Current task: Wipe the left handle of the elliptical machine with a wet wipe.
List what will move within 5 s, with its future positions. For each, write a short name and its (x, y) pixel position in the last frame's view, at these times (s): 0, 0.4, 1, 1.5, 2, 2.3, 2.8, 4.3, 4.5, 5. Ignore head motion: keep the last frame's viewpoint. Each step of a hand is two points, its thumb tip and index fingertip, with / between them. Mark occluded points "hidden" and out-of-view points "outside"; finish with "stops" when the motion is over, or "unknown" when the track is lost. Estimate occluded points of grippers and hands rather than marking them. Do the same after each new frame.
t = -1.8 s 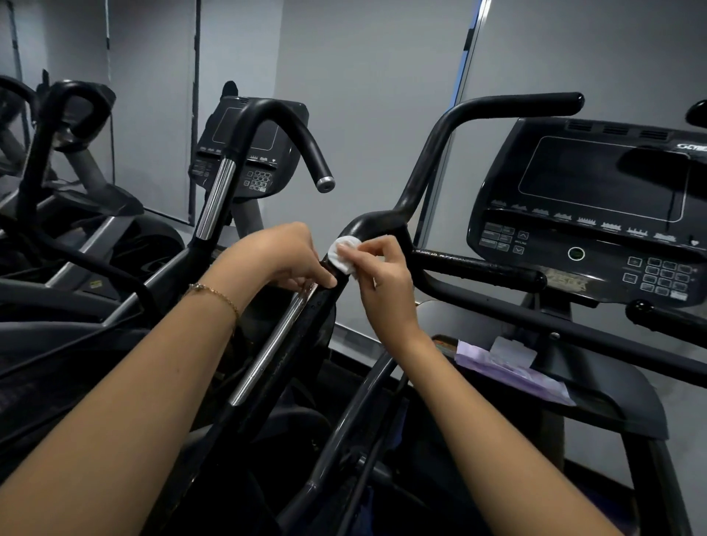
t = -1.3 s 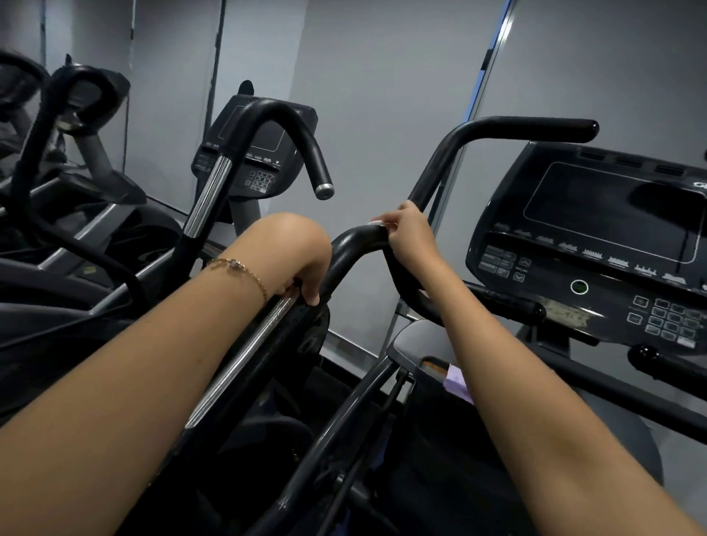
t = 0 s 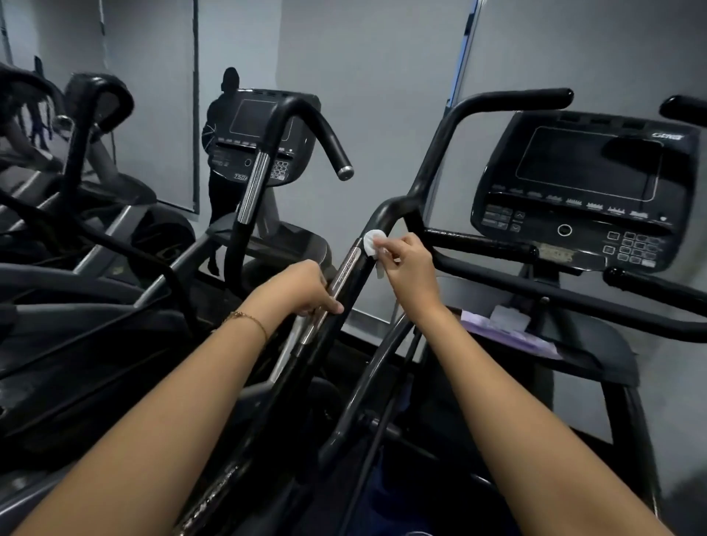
white wet wipe: (374, 243) (364, 250) (357, 273) (360, 260) (360, 251) (355, 265) (363, 247) (322, 328) (339, 293) (329, 316)
left hand: (341, 310)/(326, 306) (342, 312)/(326, 307) (332, 335)/(315, 322) (335, 332)/(317, 317) (335, 336)/(312, 324) (335, 333)/(315, 319) (332, 329)/(315, 322) (315, 357)/(305, 334) stops
right hand: (380, 247)/(374, 237) (369, 252)/(363, 249) (361, 278)/(356, 276) (362, 267)/(358, 265) (364, 252)/(358, 251) (359, 274)/(355, 269) (367, 249)/(364, 249) (326, 343)/(322, 331) (340, 301)/(341, 294) (329, 329)/(329, 320)

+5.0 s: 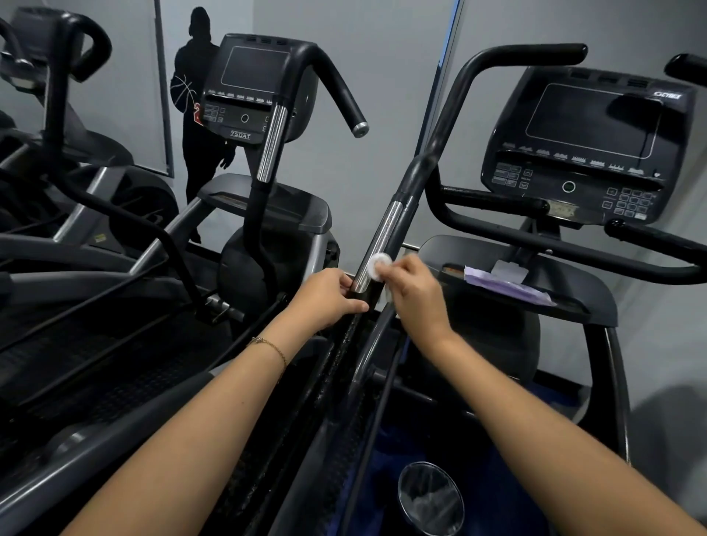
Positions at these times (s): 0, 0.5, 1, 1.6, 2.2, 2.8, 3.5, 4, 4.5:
white wet wipe: (379, 266) (363, 224) (374, 184) (387, 194) (391, 219) (393, 222) (379, 253) (383, 244) (380, 250)
left hand: (369, 305)/(356, 287) (370, 232)/(371, 235) (371, 184)/(370, 193) (395, 189)/(389, 216) (392, 226)/(399, 230) (386, 229)/(401, 237) (380, 255)/(376, 258) (378, 254)/(390, 264) (384, 255)/(380, 258)
right hand: (381, 278)/(378, 270) (371, 233)/(373, 214) (440, 218)/(406, 186) (445, 219)/(406, 184) (442, 225)/(406, 187) (441, 229)/(405, 188) (437, 225)/(406, 186) (431, 230)/(399, 195) (429, 235)/(396, 201)

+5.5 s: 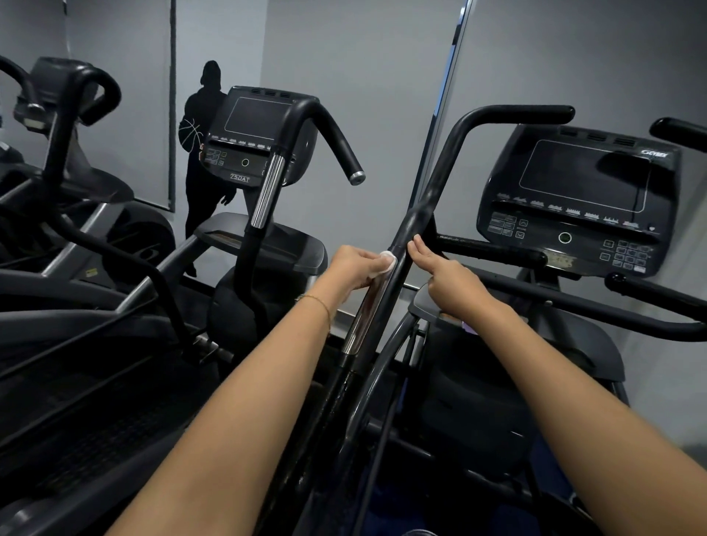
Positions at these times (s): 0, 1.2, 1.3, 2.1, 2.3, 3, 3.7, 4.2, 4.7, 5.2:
white wet wipe: (387, 261) (381, 296) (376, 300) (349, 344) (347, 343) (340, 373) (340, 388) (346, 380) (330, 386) (323, 397)
left hand: (394, 258)/(385, 261) (382, 299)/(381, 302) (380, 305)/(372, 303) (357, 366)/(344, 333) (352, 373)/(344, 330) (320, 443)/(310, 410) (319, 439)/(309, 403) stops
right hand: (446, 279)/(408, 237) (419, 282)/(404, 247) (405, 300)/(389, 278) (359, 346)/(347, 329) (344, 346)/(350, 327) (360, 398)/(350, 388) (350, 398)/(346, 399) (353, 396)/(347, 388) (333, 397)/(333, 378) (348, 428)/(337, 418)

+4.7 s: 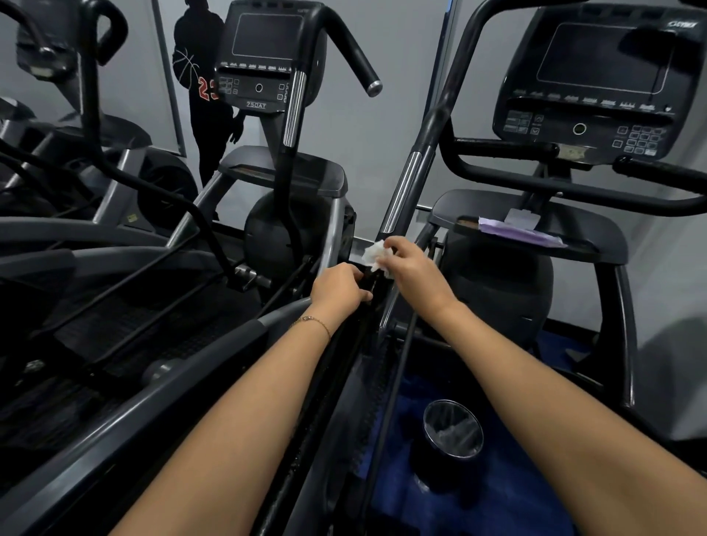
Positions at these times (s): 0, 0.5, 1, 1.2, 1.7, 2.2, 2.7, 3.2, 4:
white wet wipe: (376, 255) (370, 266) (378, 258) (360, 282) (372, 265) (364, 285) (373, 262) (359, 288) (360, 235)
left hand: (370, 292)/(357, 271) (369, 291)/(358, 274) (353, 336)/(343, 319) (353, 341)/(347, 331) (352, 339)/(348, 327) (350, 339)/(342, 331) (354, 339)/(341, 314) (352, 337)/(346, 330) (358, 230)/(362, 233)
right hand: (379, 262)/(377, 251) (391, 286)/(383, 279) (388, 267)/(386, 265) (372, 296)/(371, 292) (386, 269)/(378, 268) (378, 289)/(367, 288) (392, 274)/(388, 269) (379, 310)/(371, 302) (362, 237)/(361, 214)

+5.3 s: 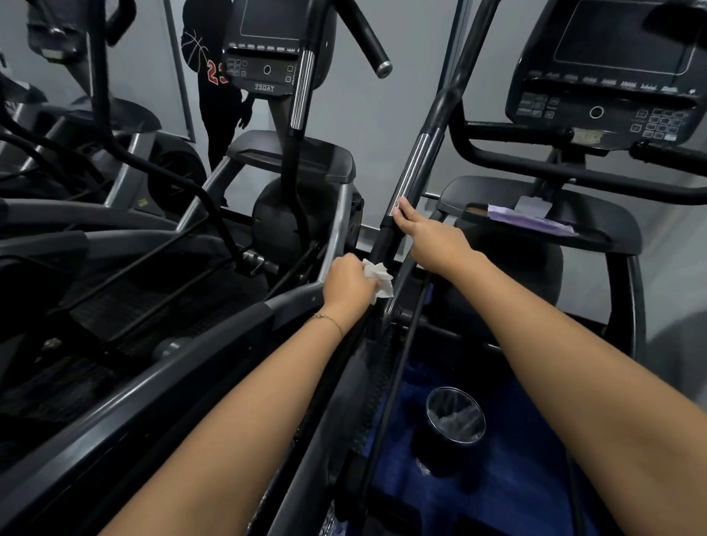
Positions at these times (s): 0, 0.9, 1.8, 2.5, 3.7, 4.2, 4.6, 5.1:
white wet wipe: (378, 280) (374, 300) (364, 295) (347, 318) (351, 306) (341, 320) (339, 329) (349, 313)
left hand: (374, 271)/(363, 277) (368, 293)/(354, 289) (353, 281)/(345, 281) (342, 332)/(337, 320) (344, 332)/(337, 323) (338, 344)/(331, 333) stops
right hand: (428, 240)/(390, 204) (420, 283)/(380, 251) (403, 274)/(376, 247) (355, 315)/(348, 308) (357, 306)/(349, 303) (352, 317)/(342, 313) (347, 329)/(340, 325) (360, 315)/(351, 312)

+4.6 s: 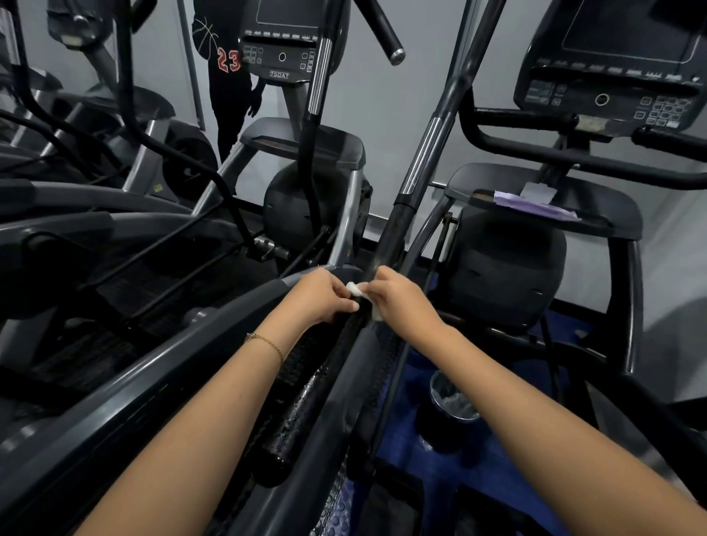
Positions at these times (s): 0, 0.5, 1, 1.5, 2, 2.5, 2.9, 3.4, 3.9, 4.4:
white wet wipe: (358, 292) (366, 279) (356, 283) (359, 286) (358, 287) (350, 304) (354, 298) (345, 292) (340, 313) (353, 300)
left hand: (358, 304)/(352, 298) (357, 304)/(352, 297) (358, 305)/(352, 304) (357, 304)/(353, 300) (338, 327)/(338, 314) (339, 327)/(338, 315) (339, 327)/(338, 315) (339, 333)/(337, 319) stops
right hand: (365, 291)/(358, 289) (376, 280)/(367, 279) (366, 280)/(359, 280) (368, 285)/(359, 283) (367, 284)/(360, 280) (360, 307)/(350, 301) (359, 296)/(354, 294) (361, 279)/(343, 279) (349, 308)/(333, 300) (361, 298)/(355, 293)

